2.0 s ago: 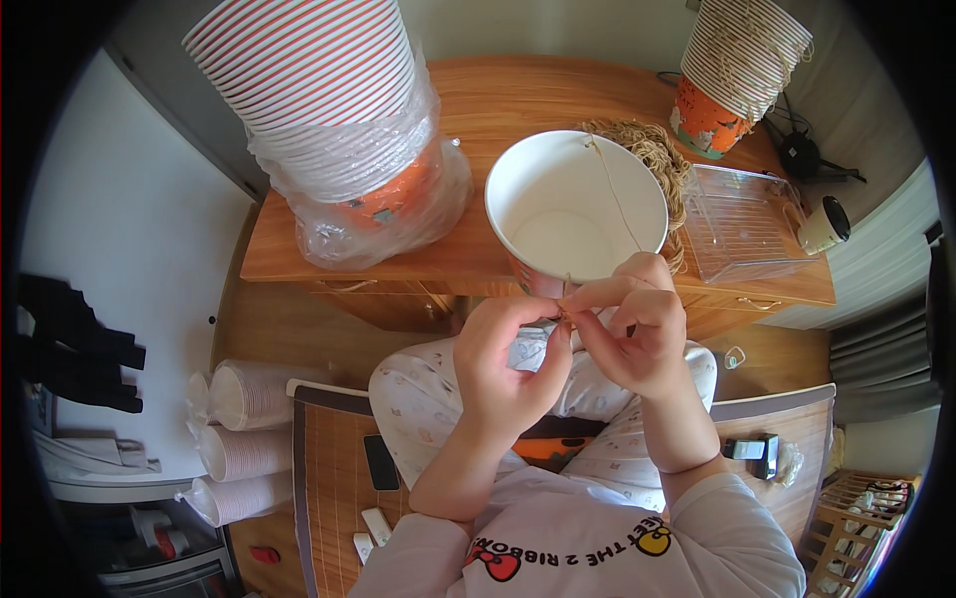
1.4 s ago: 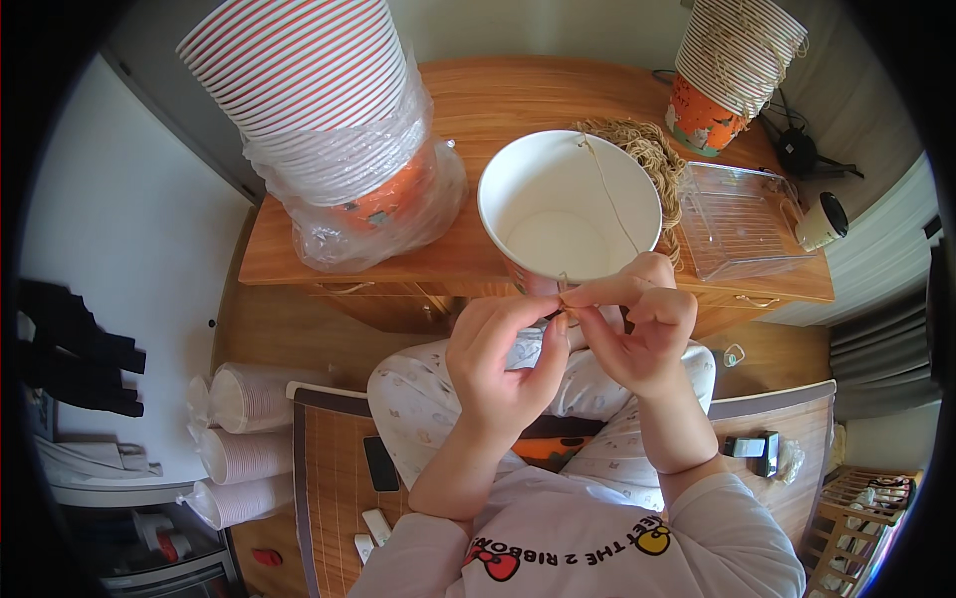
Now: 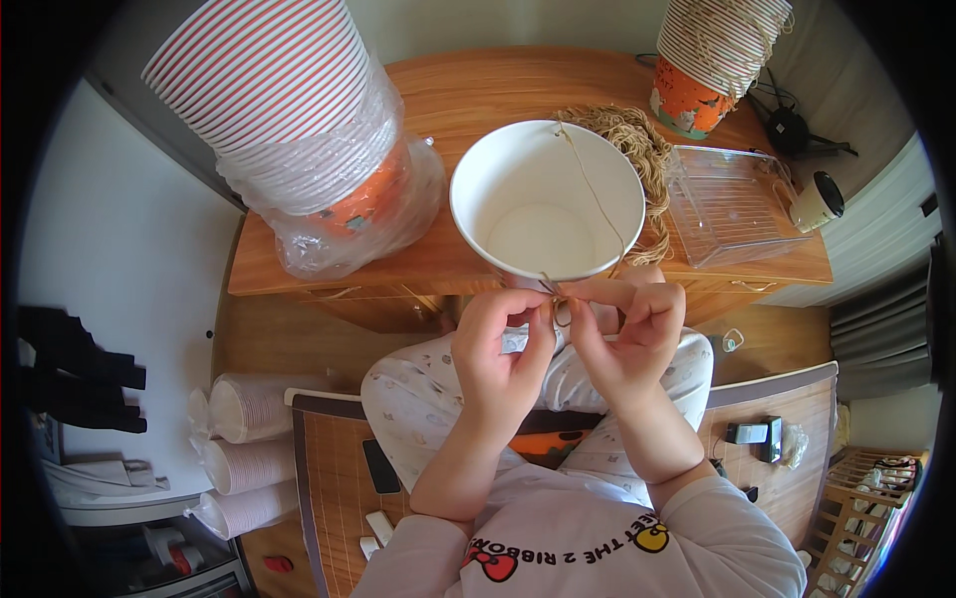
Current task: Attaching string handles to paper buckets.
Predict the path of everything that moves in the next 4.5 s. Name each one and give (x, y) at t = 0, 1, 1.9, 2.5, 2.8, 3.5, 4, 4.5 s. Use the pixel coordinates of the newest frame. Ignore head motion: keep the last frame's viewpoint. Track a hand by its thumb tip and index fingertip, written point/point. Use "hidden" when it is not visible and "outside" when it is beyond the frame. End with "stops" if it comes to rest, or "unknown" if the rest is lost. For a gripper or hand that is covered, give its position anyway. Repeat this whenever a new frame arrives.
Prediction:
orange paper bucket with white inside: (547, 203) (547, 203) (547, 203) (716, 122) hidden outside outside outside
orange paper bucket with white inside: hidden hidden (231, 24) (231, 24) (231, 24) (231, 24) (231, 24) (250, 13)
piece of tan twine: (608, 221) (616, 227) (632, 209) (750, 193) hidden hidden hidden hidden
left hand: (538, 307)/(535, 301) (541, 296)/(545, 287) (518, 287)/(525, 292) (524, 359)/(533, 328) (438, 316)/(469, 318) (398, 318)/(425, 328) (239, 255)/(225, 230) (237, 33)/(235, 49)
right hand: (568, 306)/(625, 312) (562, 315)/(604, 303) (612, 302)/(637, 292) (751, 120)/(740, 42) unknown

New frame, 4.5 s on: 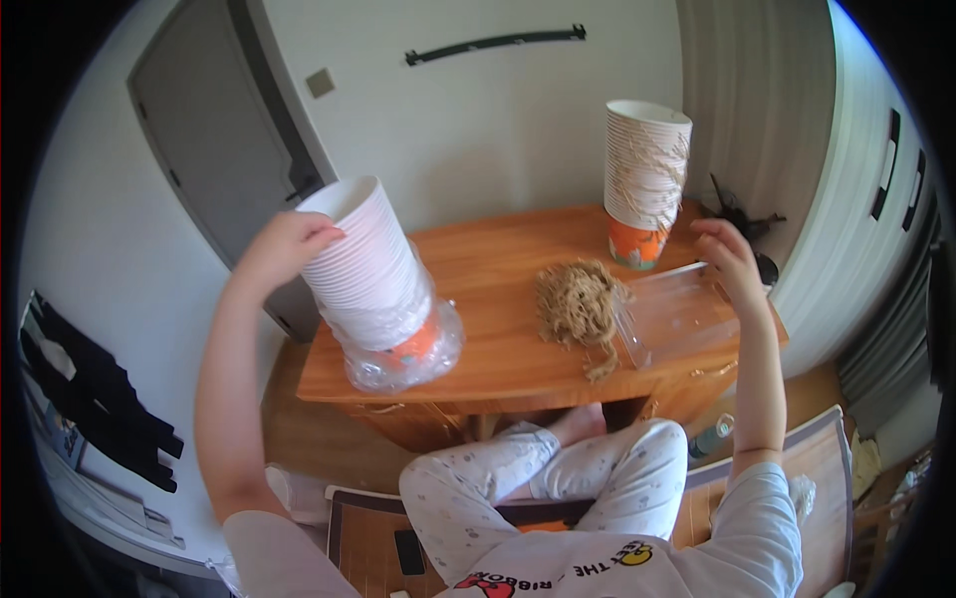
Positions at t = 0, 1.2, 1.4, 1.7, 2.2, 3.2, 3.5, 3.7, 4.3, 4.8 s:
orange paper bucket with white inside: (338, 214) (498, 330) (513, 349) (500, 360) (496, 369) (501, 356) stops
piece of tan twine: hidden hidden hidden (686, 373) (630, 473) (560, 455) (552, 461) (546, 465) (528, 476) (511, 492)
left hand: (337, 235)/(332, 240) (421, 359)/(415, 328) (457, 387)/(452, 368) (464, 407)/(463, 398) (432, 390)/(446, 384) (557, 479)/(558, 469) (547, 474)/(563, 467) (544, 478)/(558, 469) (512, 458)/(510, 447) (485, 446)/(505, 444)
right hand: (704, 241)/(695, 228) (587, 299)/(586, 299) (598, 302)/(596, 307) (691, 358)/(695, 350) (635, 471)/(634, 468) (567, 452)/(569, 441) (555, 485)/(552, 469) (552, 488)/(556, 468) (557, 491)/(551, 479) (531, 521)/(526, 512)

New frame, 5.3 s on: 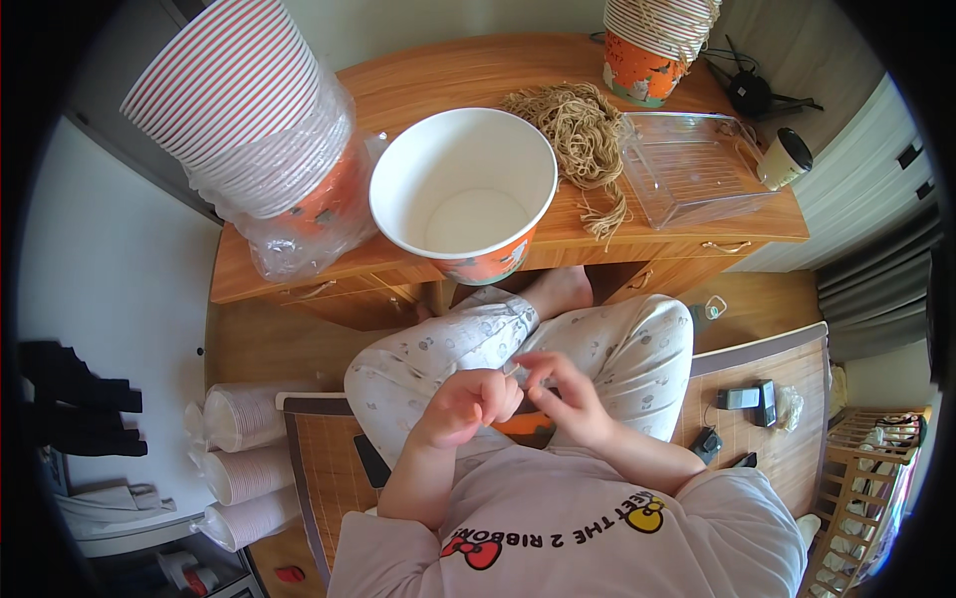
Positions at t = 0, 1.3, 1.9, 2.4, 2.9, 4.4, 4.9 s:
orange paper bucket with white inside: (465, 194) (465, 194) (466, 185) (462, 182) (463, 173) stops
piece of tan twine: (517, 374) (487, 301) (469, 278) (466, 275) (463, 271) (502, 273) (488, 262)
left hand: (472, 411)/(480, 420) (490, 304)/(484, 317) (472, 290)/(467, 302) (478, 276)/(474, 280) (488, 281)/(469, 281) (507, 275)/(507, 259) (495, 274)/(492, 254)
right hand: (526, 400)/(524, 387) (520, 266)/(517, 224) (502, 270)/(484, 241) (507, 268)/(468, 241) (506, 265)/(470, 229) (504, 344)/(516, 323) (510, 297)/(523, 275)

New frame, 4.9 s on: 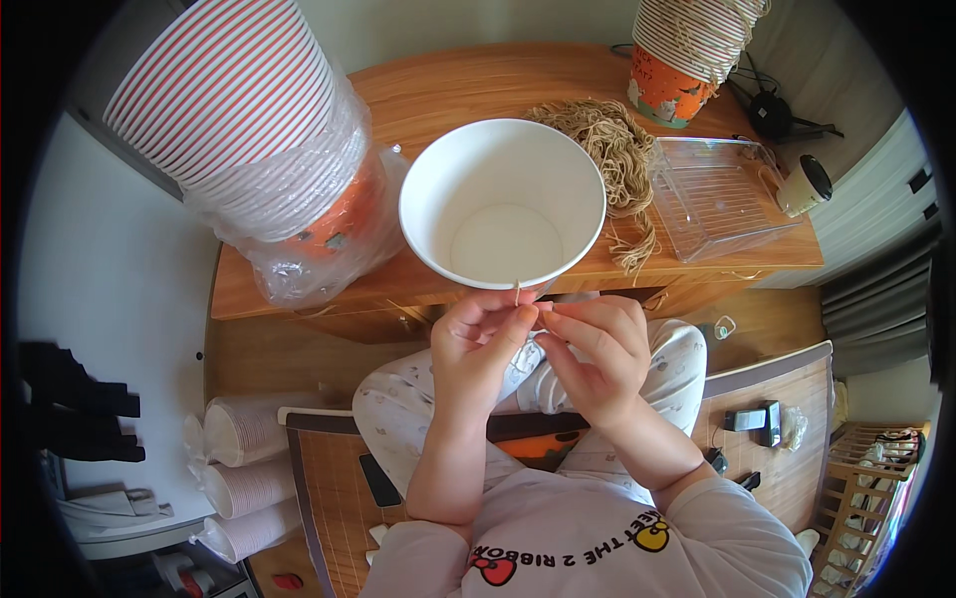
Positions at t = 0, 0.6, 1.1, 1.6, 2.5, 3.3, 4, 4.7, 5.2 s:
left hand: (526, 313)/(523, 291) (531, 326)/(534, 303) (507, 327)/(497, 308) (499, 318)/(487, 309) (516, 328)/(505, 312) (511, 320)/(507, 311) (517, 321)/(510, 315) (504, 317)/(501, 314) (514, 319)/(505, 316)
right hand: (539, 335)/(556, 317) (543, 333)/(548, 314) (527, 334)/(527, 315) (522, 321)/(509, 303) (529, 316)/(535, 289) (530, 315)/(545, 303) (533, 312)/(552, 300) (531, 314)/(553, 308) (528, 311)/(541, 297)

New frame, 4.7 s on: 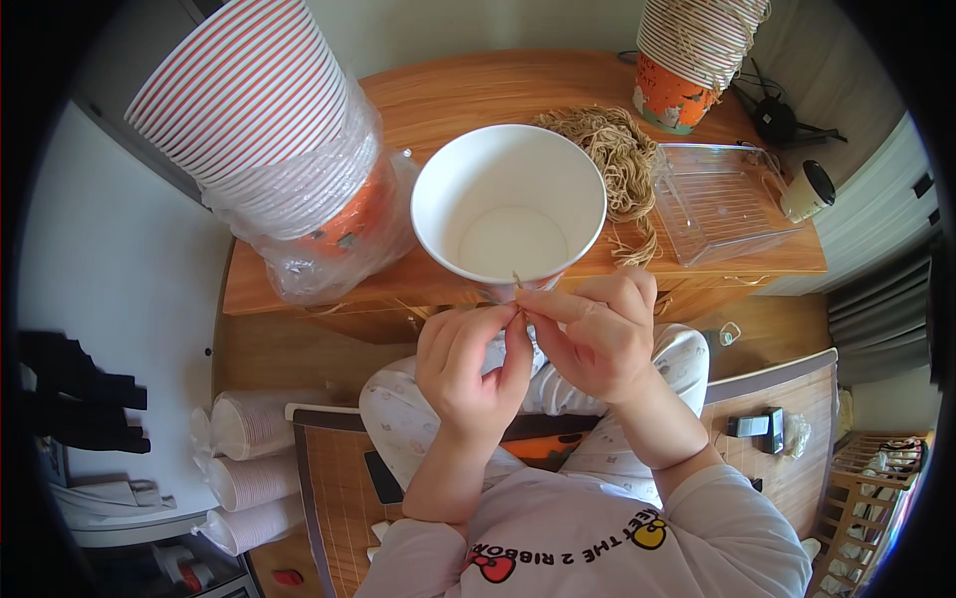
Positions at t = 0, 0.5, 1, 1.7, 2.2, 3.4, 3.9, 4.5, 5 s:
piece of tan twine: (518, 293) (520, 291) (523, 307) (526, 299) (530, 306) (525, 295) (525, 299) (531, 314) (536, 316)
left hand: (506, 315)/(502, 312) (515, 318)/(507, 315) (513, 320)/(509, 312) (518, 315)/(513, 314) (517, 315)/(513, 310) (520, 305)/(508, 285) (520, 293)/(518, 290) (526, 322)/(532, 310) (528, 301)/(531, 287)
right hand: (532, 313)/(551, 306) (529, 310)/(540, 296) (531, 308)/(557, 298) (536, 310)/(552, 295) (552, 315)/(603, 302) (541, 304)/(569, 285) (539, 314)/(578, 288) (530, 363)/(532, 357) (524, 383)/(532, 381)

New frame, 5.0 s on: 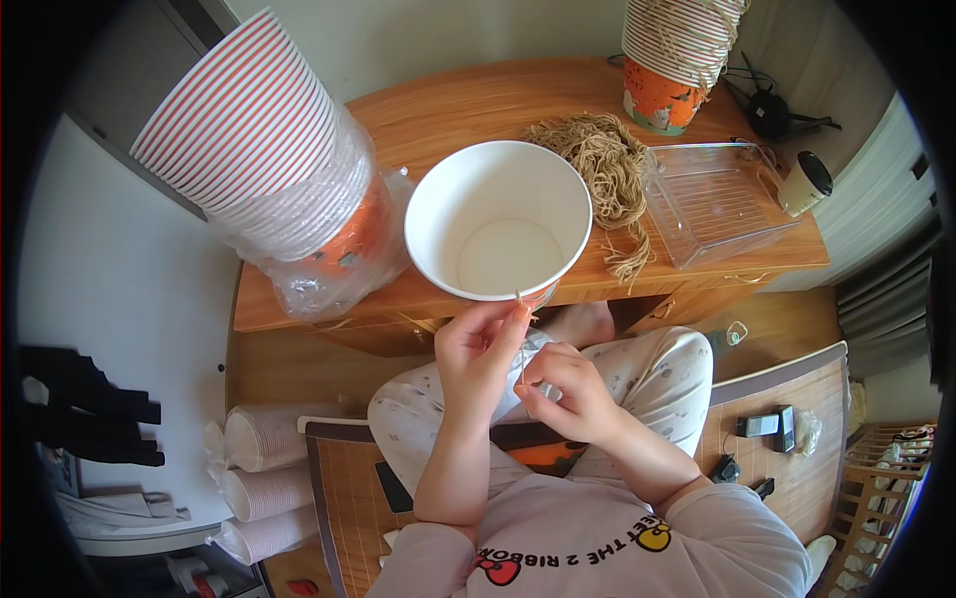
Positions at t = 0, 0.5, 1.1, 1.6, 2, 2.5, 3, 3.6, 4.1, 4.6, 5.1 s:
orange paper bucket with white inside: (497, 224) (521, 255) (544, 427) (548, 437) (556, 450) (561, 445) (566, 425) (510, 359) (541, 379) (546, 403) (565, 242)
piece of tan twine: (529, 326) (515, 402) (546, 522) (560, 530) (515, 542) (513, 534) (524, 517) (526, 461) (618, 437) (638, 398) (576, 238)
left hand: (520, 311)/(523, 298) (572, 324)/(430, 296) (502, 503)/(491, 454) (533, 507)/(518, 518) (520, 489)/(493, 456) (532, 459)/(504, 391) (516, 411)/(501, 368) (542, 433)/(416, 381) (524, 431)/(472, 367) (453, 393)/(440, 329) (553, 405)/(561, 391)
right hand: (520, 391)/(528, 389) (517, 462)/(528, 458) (623, 374)/(619, 342) (620, 364)/(626, 352) (658, 376)/(635, 360) (624, 372)/(625, 373) (699, 298)/(700, 294) (631, 356)/(630, 349) (707, 406)/(689, 418) (664, 405)/(648, 415) (574, 328)/(572, 317)

